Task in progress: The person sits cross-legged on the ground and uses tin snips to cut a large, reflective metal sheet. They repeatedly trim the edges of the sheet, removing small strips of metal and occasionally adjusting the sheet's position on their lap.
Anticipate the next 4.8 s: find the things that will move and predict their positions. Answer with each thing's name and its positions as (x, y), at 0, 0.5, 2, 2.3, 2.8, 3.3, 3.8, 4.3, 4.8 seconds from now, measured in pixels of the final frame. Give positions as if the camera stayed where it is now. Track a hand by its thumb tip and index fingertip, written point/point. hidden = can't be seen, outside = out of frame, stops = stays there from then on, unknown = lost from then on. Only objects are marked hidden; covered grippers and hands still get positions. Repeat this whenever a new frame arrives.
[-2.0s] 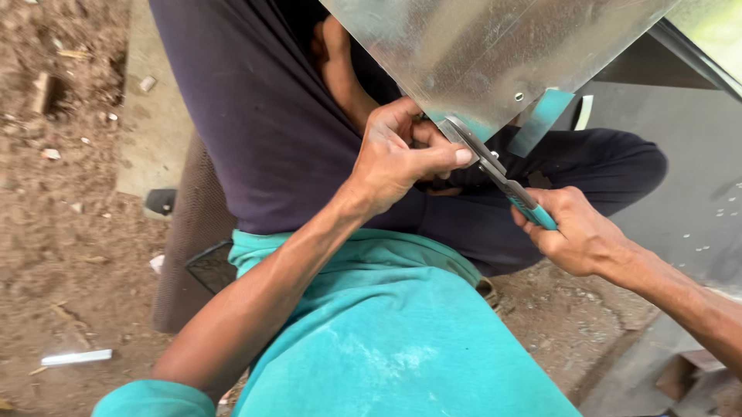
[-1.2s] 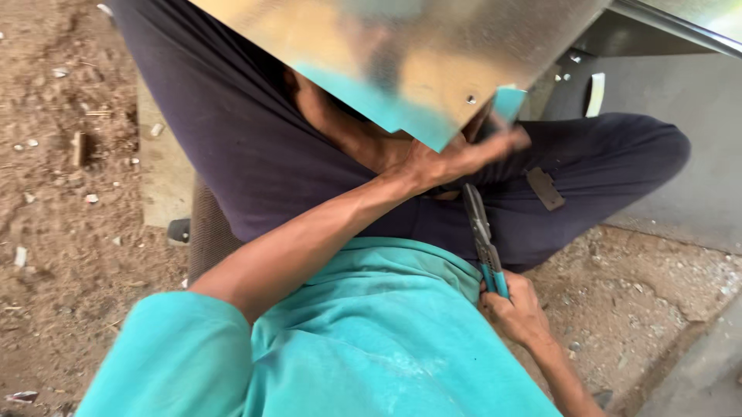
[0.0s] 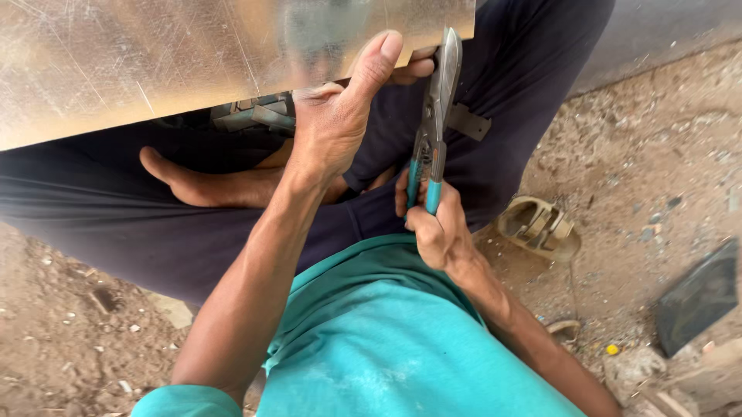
tin snips with teal handles: (434, 125) (439, 145) (390, 142) (412, 169) (421, 164) (281, 201) (278, 140) (284, 140) (328, 106)
large reflective metal sheet: (232, 49) (217, 33) (187, 52) (205, 70) (224, 44) (127, 114) (147, 109) (105, 132) (94, 124)
left hand: (391, 51)/(405, 37) (101, 112)/(153, 102) (352, 72)/(358, 53) (382, 67)/(383, 69) outside (179, 126)/(208, 133) (184, 140)/(223, 117) (274, 100)/(275, 71) (230, 67)/(259, 59)
right hand: (414, 218)/(398, 194) (432, 234)/(411, 215) (359, 218)/(356, 206) (432, 234)/(428, 227) (437, 226)/(427, 221) (383, 234)/(362, 217) (399, 164)/(388, 158) (315, 236)/(310, 222) (431, 169)/(434, 159)

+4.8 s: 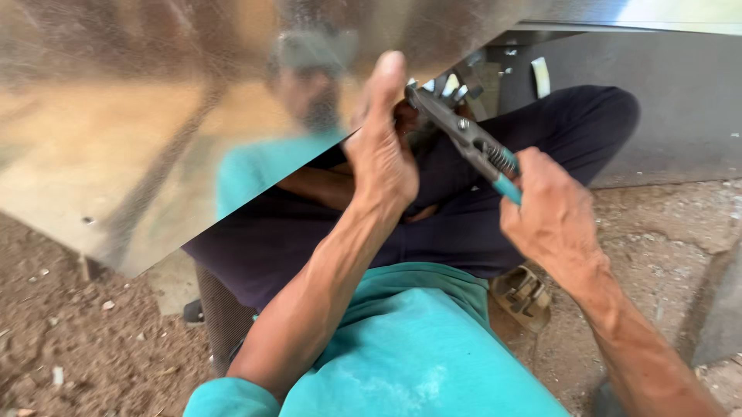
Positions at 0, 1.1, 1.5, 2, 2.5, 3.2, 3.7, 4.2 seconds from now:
tin snips with teal handles: (466, 139) (478, 261) stops
large reflective metal sheet: (220, 98) (304, 73) (284, 98) (339, 53) (343, 68) (342, 76) (331, 63) (303, 48)
small dark notched metal gauge: (518, 190) (518, 190) (518, 190) (510, 148) (508, 97) (545, 118) (502, 95) hidden
left hand: (388, 84)/(396, 81) (125, 229)/(119, 245) (142, 322)/(150, 321) (409, 141)/(405, 134) (435, 144)/(438, 161) (431, 144)/(436, 159) (431, 147)/(428, 147) (429, 158)/(423, 169)
right hand: (512, 211)/(515, 203) (490, 74)/(497, 91) (434, 173)/(444, 195) (527, 145)/(529, 131) (528, 96)/(536, 84) (557, 120)/(537, 104) (529, 82)/(527, 84) (497, 207)/(486, 203)

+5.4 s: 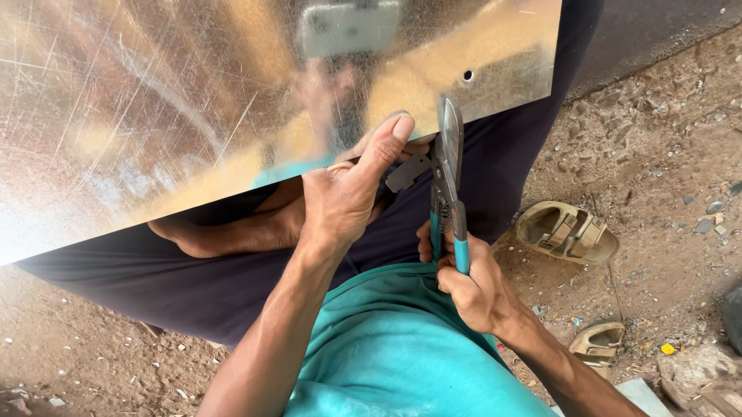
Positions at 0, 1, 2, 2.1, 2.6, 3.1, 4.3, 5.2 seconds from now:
tin snips with teal handles: (448, 191) (295, 217) (222, 218) (197, 217) (178, 220) (242, 228) (187, 167) (394, 176)
large reflective metal sheet: (255, 93) (40, 183) outside outside outside outside outside (155, 80)
thin metal offcut strip: hidden hidden (238, 149) (240, 154) (241, 169) (135, 191) (275, 191) (275, 191)
left hand: (398, 133)/(397, 123) (85, 267)/(97, 253) (80, 266)/(97, 255) (79, 266)/(102, 258) (75, 278)/(100, 273) outside outside/(9, 282) (325, 110)/(298, 72)
right hand: (446, 275)/(423, 243) (355, 273)/(334, 242) (281, 258)/(275, 250) (267, 262)/(256, 252) (231, 268)/(231, 258) (295, 249)/(276, 234) (249, 171)/(259, 163) (368, 268)/(347, 210)

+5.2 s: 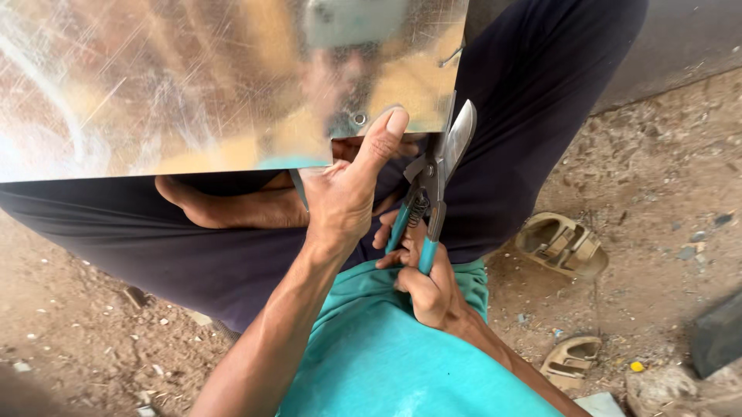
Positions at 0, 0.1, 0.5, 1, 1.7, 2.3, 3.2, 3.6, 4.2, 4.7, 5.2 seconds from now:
tin snips with teal handles: (431, 188) (431, 192) (426, 184) (436, 169) (330, 162) (264, 140) (251, 194) (278, 148) (270, 147) (268, 183) (266, 198)
large reflective metal sheet: (226, 81) (230, 81) (230, 77) (231, 98) (35, 216) (40, 220) (58, 237) (42, 227) (42, 246) (26, 249) (17, 241)
left hand: (393, 125)/(362, 79) (395, 124)/(367, 77) (398, 124)/(401, 113) (403, 130)/(387, 106) (136, 255)/(113, 236) (98, 260)/(121, 224) (111, 243)/(114, 223) (116, 248)/(114, 233) (102, 251)/(102, 234) (110, 250)/(116, 236) (104, 254)/(110, 244)
right hand: (402, 281)/(382, 218) (403, 283)/(383, 218) (405, 273)/(381, 208) (399, 257)/(383, 239) (387, 235)/(361, 209) (337, 179)/(314, 160) (294, 283)/(289, 264) (343, 199)/(319, 180) (347, 203)/(321, 178) (314, 248)/(310, 240) (314, 256)/(301, 239)

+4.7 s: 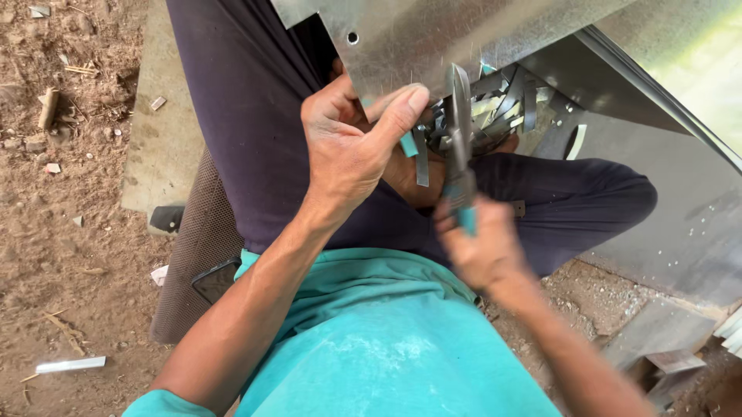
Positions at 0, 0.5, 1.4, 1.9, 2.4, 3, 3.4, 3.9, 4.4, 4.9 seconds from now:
tin snips with teal handles: (460, 153) (441, 159) (456, 313) stops
large reflective metal sheet: (441, 41) (485, 42) (455, 15) outside outside outside outside (564, 49) (652, 108) (539, 133)
small dark notched metal gauge: (516, 208) (516, 208) (516, 208) (516, 208) (516, 208) (516, 208) (516, 208) (563, 261) (592, 293) (610, 314)
left hand: (411, 95)/(409, 86) (403, 93)/(400, 86) (451, 96)/(448, 73) (311, 140)/(342, 110) (464, 225)/(465, 217) outside outside (492, 270)/(474, 273) (546, 262)/(519, 255) (547, 202)/(597, 227)
right hand: (452, 227)/(444, 218) (446, 233)/(431, 210) (489, 253)/(491, 236) (361, 219)/(371, 184) (364, 244)/(375, 216) (581, 102)/(537, 116) (648, 285)/(639, 283) (553, 354)/(541, 344) (550, 296)/(563, 287) (583, 304)/(596, 300)

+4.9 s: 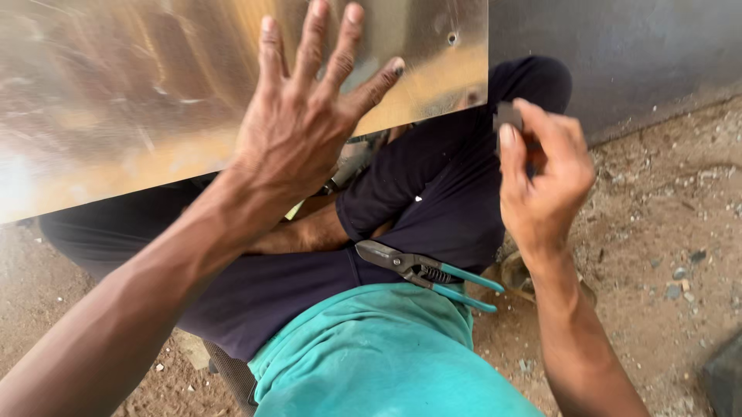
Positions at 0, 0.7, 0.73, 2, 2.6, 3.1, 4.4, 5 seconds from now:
tin snips with teal handles: (423, 271) (423, 271) (423, 271) (423, 271) (421, 231) (370, 193) (411, 201) (407, 190)
large reflective metal sheet: (226, 83) (233, 76) (233, 79) (249, 107) (333, 42) (185, 164) (215, 127) (228, 131)
small dark notched metal gauge: (507, 123) (533, 119) (521, 118) (516, 152) (448, 140) stops
left hand: (325, 104)/(397, 61) (336, 105)/(392, 50) (335, 104)/(391, 50) (355, 121)/(398, 70) (316, 94)/(339, 88) (228, 239)/(232, 212) (328, 142)/(338, 120) (338, 159)/(346, 142)
right hand: (504, 133)/(514, 113) (536, 107)/(530, 98) (525, 110)/(519, 97) (491, 128)/(496, 121) (450, 271)/(456, 252) (415, 254)/(374, 225) (383, 282)/(366, 231) (375, 256)/(362, 238)

